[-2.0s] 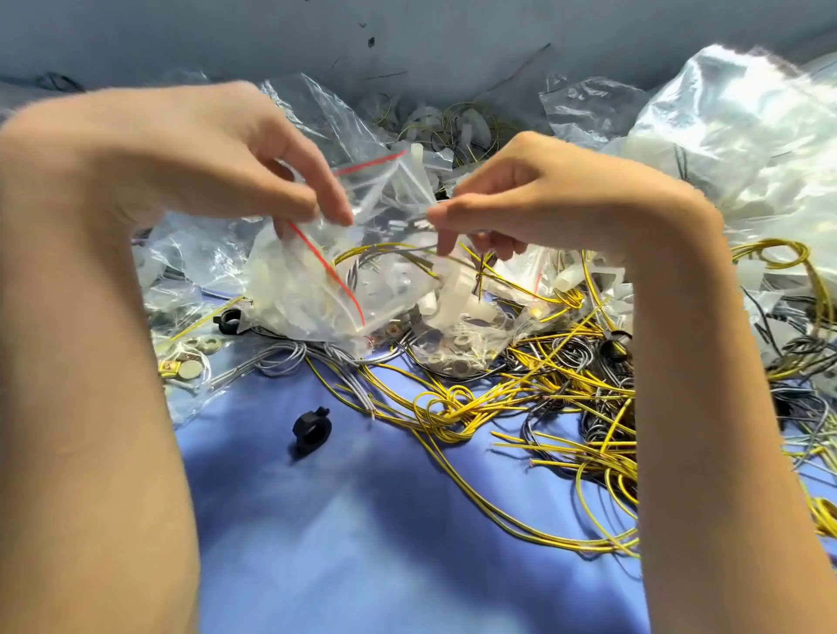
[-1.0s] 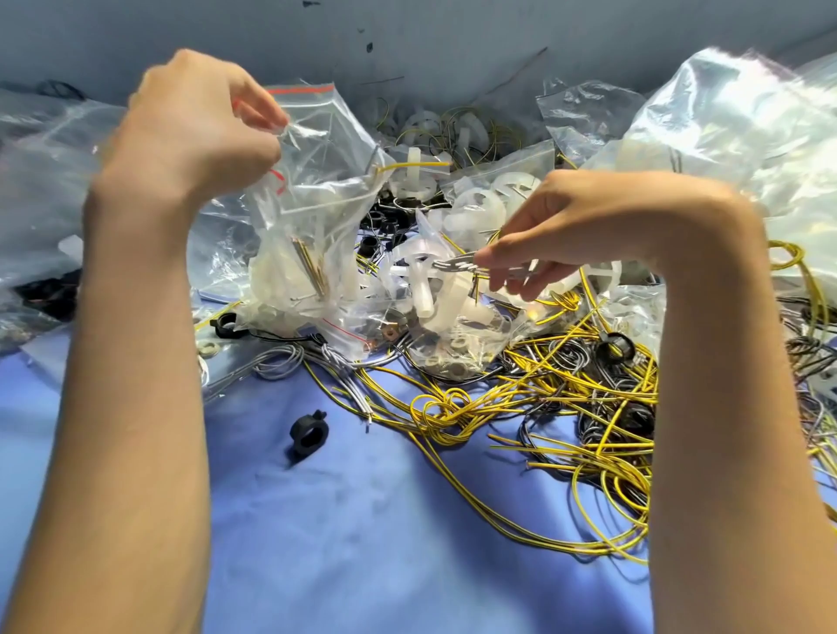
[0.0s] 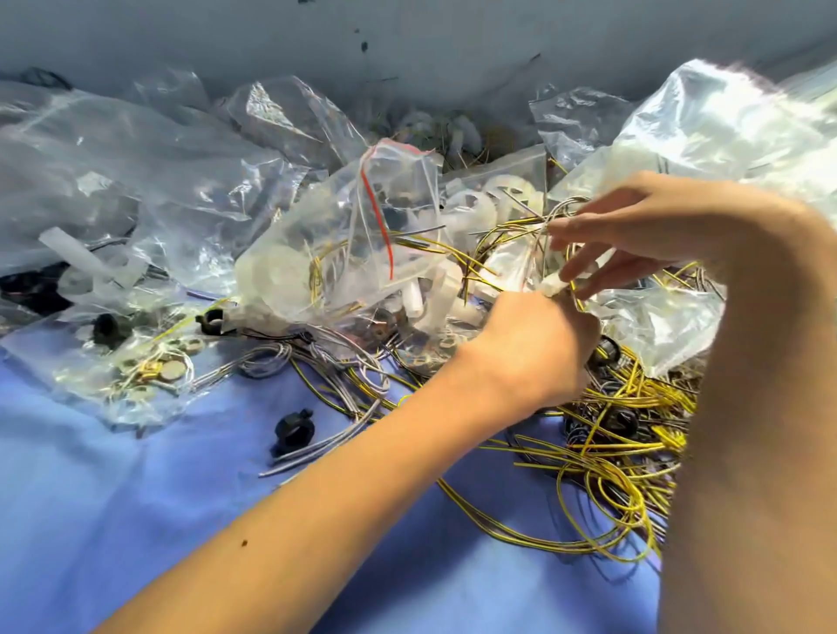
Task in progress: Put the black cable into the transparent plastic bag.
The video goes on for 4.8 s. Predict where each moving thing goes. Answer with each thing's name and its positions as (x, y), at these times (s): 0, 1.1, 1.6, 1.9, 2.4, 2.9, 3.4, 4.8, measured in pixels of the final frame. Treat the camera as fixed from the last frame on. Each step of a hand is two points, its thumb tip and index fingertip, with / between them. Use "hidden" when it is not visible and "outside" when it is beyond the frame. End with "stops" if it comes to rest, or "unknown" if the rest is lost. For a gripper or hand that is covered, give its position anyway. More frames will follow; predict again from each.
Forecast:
large clear zip bag with red strip: (340, 248) (340, 248) (340, 248) (340, 248) (340, 248) (345, 255) (345, 263) (318, 228)
coiled black cable: hidden (563, 171) (546, 139) (536, 133) (486, 129) (431, 206) (384, 264) (318, 268)
left hand: (593, 351)/(575, 329) (537, 152)/(538, 162) (497, 170)/(499, 192) (529, 130)/(520, 169) (473, 130)/(456, 97) (420, 159)/(393, 149) (415, 147)/(412, 153) (331, 63)/(331, 69)
right hand: (537, 225)/(545, 254) (553, 136)/(537, 171) (593, 87)/(557, 103) (546, 73)/(530, 89) (451, 151)/(436, 142) (432, 221)/(425, 210) (428, 232)/(412, 263) (410, 282)/(428, 304)

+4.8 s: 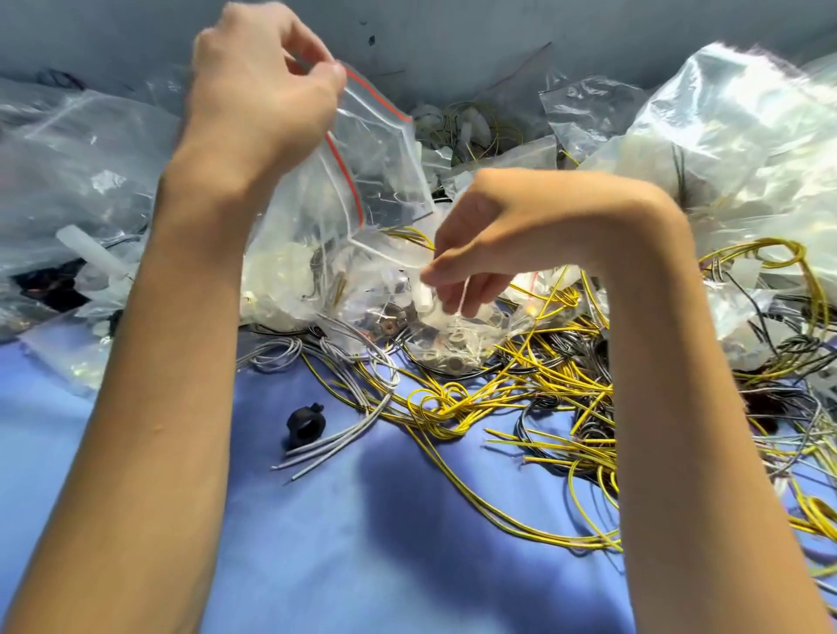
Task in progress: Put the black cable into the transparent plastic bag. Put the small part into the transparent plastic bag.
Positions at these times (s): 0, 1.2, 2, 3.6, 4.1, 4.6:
large clear zip bag with red strip: (327, 222) (290, 191) (328, 260) (342, 289) (343, 282) (339, 249)
coiled black cable: (327, 261) (312, 245) (323, 271) (338, 302) (343, 301) (339, 289)
small black plastic ring part: (306, 422) (342, 285) (407, 224) (362, 334) (367, 325) (367, 299)
left hand: (339, 53)/(338, 60) (233, 32)/(229, 31) (435, 126)/(432, 134) (457, 200)/(443, 192) (441, 164)/(434, 138) (392, 101)/(377, 89)
right hand: (419, 274)/(437, 297) (333, 301)/(353, 301) (394, 203)/(392, 222) unknown

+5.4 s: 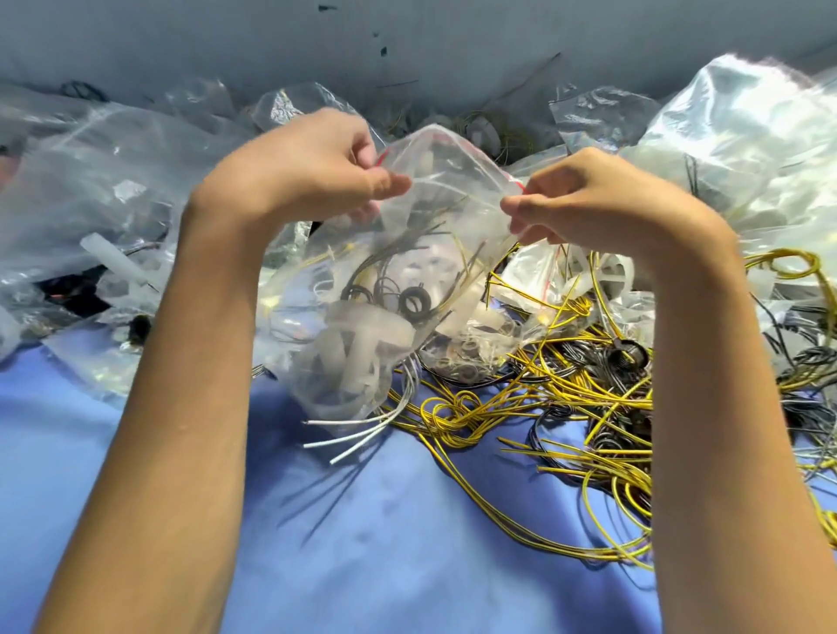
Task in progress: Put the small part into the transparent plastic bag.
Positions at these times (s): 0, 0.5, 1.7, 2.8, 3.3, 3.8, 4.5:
large clear zip bag with red strip: (386, 268) (383, 278) (263, 282) stops
coiled black cable: (366, 285) (360, 291) (313, 270) (313, 270) (313, 270) (313, 270) hidden
small black plastic ring part: (415, 303) (413, 309) (325, 304) (325, 304) (325, 304) (325, 304) hidden
small clear bag of metal parts: (471, 345) (471, 345) (481, 357) (482, 242) (524, 213) (521, 226) (514, 167)
left hand: (411, 179)/(367, 183) (370, 117)/(350, 116) (493, 356)/(473, 332) (492, 182)/(469, 203) (532, 205)/(515, 139) (501, 208)/(502, 118) (497, 132)/(493, 48)
right hand: (497, 202)/(509, 235) (477, 218)/(483, 243) (456, 204)/(468, 229) (481, 245)/(498, 243) (501, 189)/(528, 147) (492, 196)/(489, 174) (517, 188)/(528, 43)

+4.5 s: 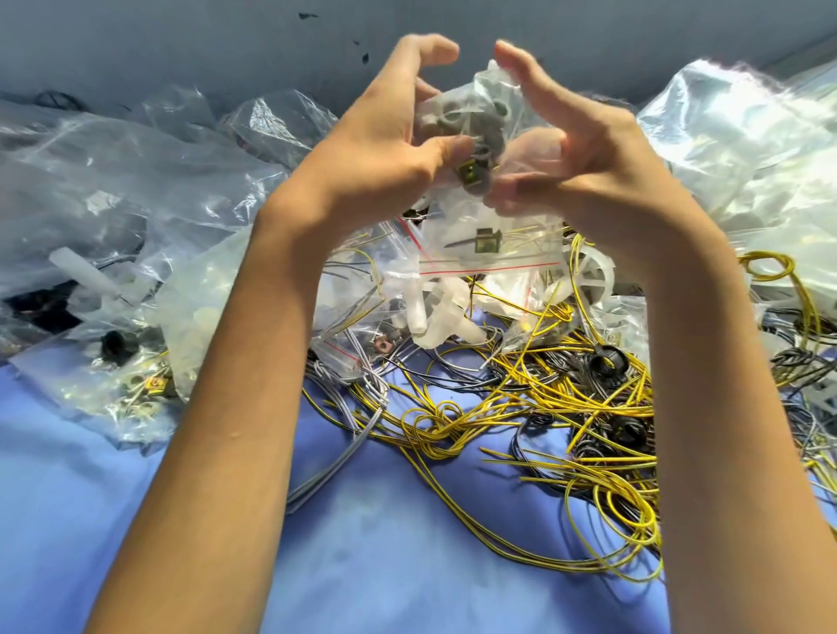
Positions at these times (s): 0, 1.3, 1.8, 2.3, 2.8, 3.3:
small clear bag of metal parts: (484, 177) (497, 198) (482, 175) (491, 167) (501, 147) (486, 171)
left hand: (469, 141)/(462, 57) (487, 204)/(490, 158) (478, 127)/(469, 149) (486, 209)/(508, 144) (504, 178)/(492, 174) (480, 182)/(479, 171)
right hand: (489, 197)/(496, 52) (494, 217)/(481, 138) (488, 205)/(498, 154) (510, 151)/(489, 133) (494, 154)/(488, 175) (483, 140)/(496, 166)

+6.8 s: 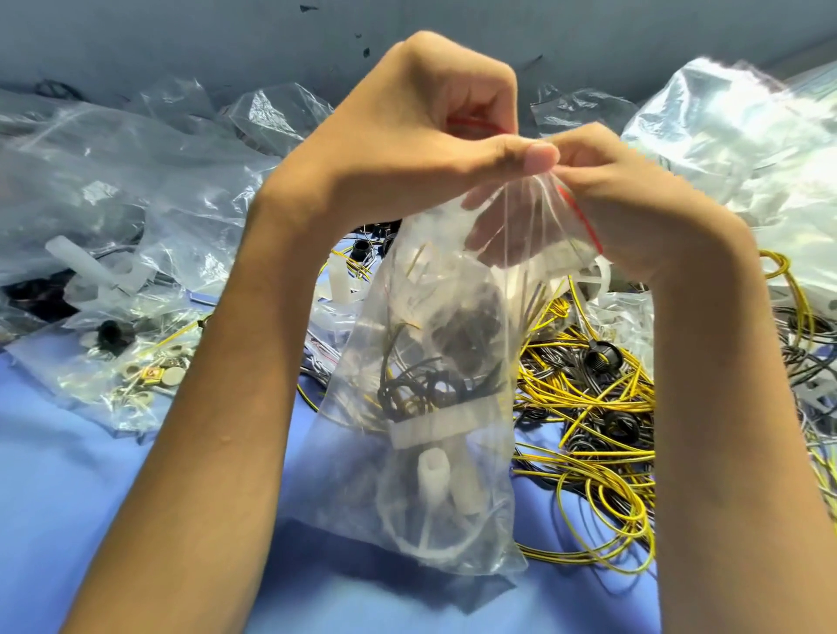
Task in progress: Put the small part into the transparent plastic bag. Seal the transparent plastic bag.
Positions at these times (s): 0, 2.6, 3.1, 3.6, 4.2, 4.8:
large clear zip bag with red strip: (432, 373) hidden hidden (432, 433) (434, 400) (445, 410)
coiled black cable: (405, 382) hidden hidden hidden (421, 383) (423, 391)
small clear bag of metal parts: (471, 320) hidden hidden (457, 381) (442, 349) (446, 351)

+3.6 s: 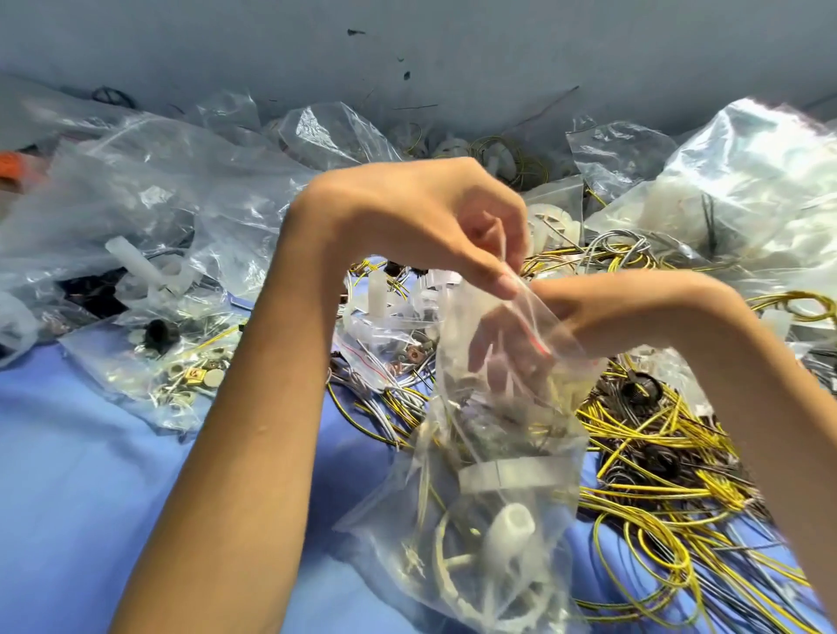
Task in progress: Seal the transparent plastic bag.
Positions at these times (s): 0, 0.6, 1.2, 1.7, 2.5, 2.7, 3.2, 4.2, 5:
large clear zip bag with red strip: (484, 457) (480, 424) (486, 433) (481, 378) (497, 274) (482, 301) (469, 299) (469, 311) (471, 318)
coiled black cable: hidden (465, 404) (464, 412) (459, 403) (477, 265) (459, 278) stops
small clear bag of metal parts: (504, 405) (487, 372) (488, 374) (476, 350) (472, 304) (458, 329) stops
left hand: (520, 295)/(512, 278) (523, 225)/(509, 212) (474, 276)/(432, 292) (445, 206)/(425, 229) (425, 80)/(412, 112) (416, 142)/(416, 147) (406, 149)/(400, 115) (417, 170)/(411, 136) (436, 180)/(431, 141)
right hand: (500, 362)/(479, 367) (476, 355)/(503, 345) (521, 305)/(556, 323) (598, 228)/(579, 200) (659, 180)/(692, 180) (615, 199)/(608, 180) (594, 196)/(595, 217) (578, 195)/(569, 215) (576, 205)/(571, 216)

